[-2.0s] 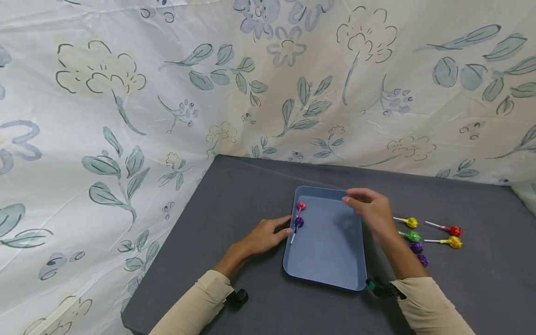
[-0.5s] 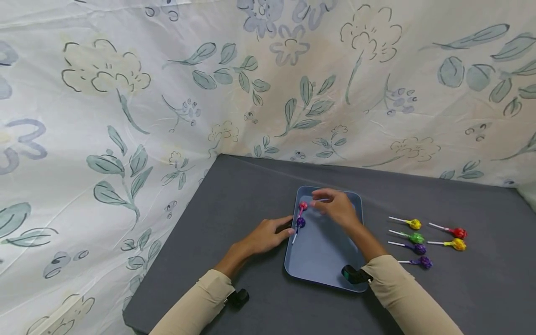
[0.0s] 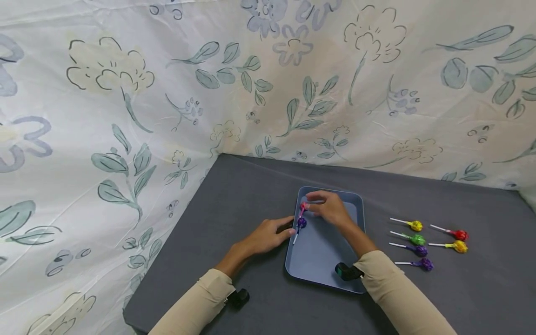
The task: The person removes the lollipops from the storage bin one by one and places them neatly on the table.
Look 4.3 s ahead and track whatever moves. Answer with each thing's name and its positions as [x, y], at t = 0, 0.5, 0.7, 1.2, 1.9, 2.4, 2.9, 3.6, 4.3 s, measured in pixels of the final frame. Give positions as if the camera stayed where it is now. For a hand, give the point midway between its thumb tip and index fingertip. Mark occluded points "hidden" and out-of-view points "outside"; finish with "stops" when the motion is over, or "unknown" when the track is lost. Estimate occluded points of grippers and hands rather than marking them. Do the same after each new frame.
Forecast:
pink lollipop: [304, 207] [303, 207] [304, 207] [306, 207] [315, 205] [324, 204] [334, 204] [361, 214] [395, 223]
right hand: [308, 202] [305, 204] [305, 204] [306, 204] [316, 201] [326, 201] [336, 203] [361, 212] [395, 221]

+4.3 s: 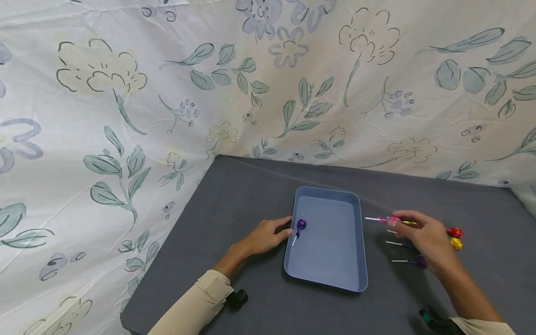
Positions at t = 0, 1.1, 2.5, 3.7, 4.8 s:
pink lollipop: [391, 221] [429, 241] [460, 256] [461, 262] [461, 262]
right hand: [391, 218] [431, 236] [469, 254] [470, 248] [409, 226]

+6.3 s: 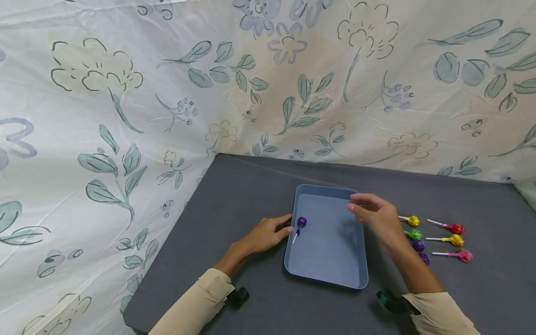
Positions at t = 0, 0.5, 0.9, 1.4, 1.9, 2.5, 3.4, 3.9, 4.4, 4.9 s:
purple lollipop: [301, 224] [301, 224] [301, 224] [301, 224] [301, 224] [299, 226] [306, 220] [318, 212] [333, 218] [358, 227]
right hand: [351, 201] [339, 195] [328, 195] [314, 199] [306, 208] [301, 218] [307, 215] [320, 210] [335, 216] [359, 225]

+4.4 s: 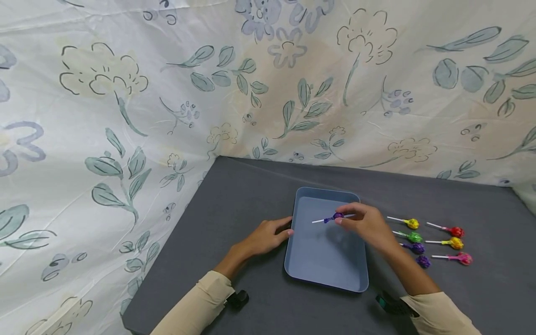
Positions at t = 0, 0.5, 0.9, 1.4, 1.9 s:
purple lollipop: [335, 218] [360, 226] [383, 237] [413, 249] [439, 264]
right hand: [337, 216] [361, 224] [385, 234] [414, 245] [443, 258]

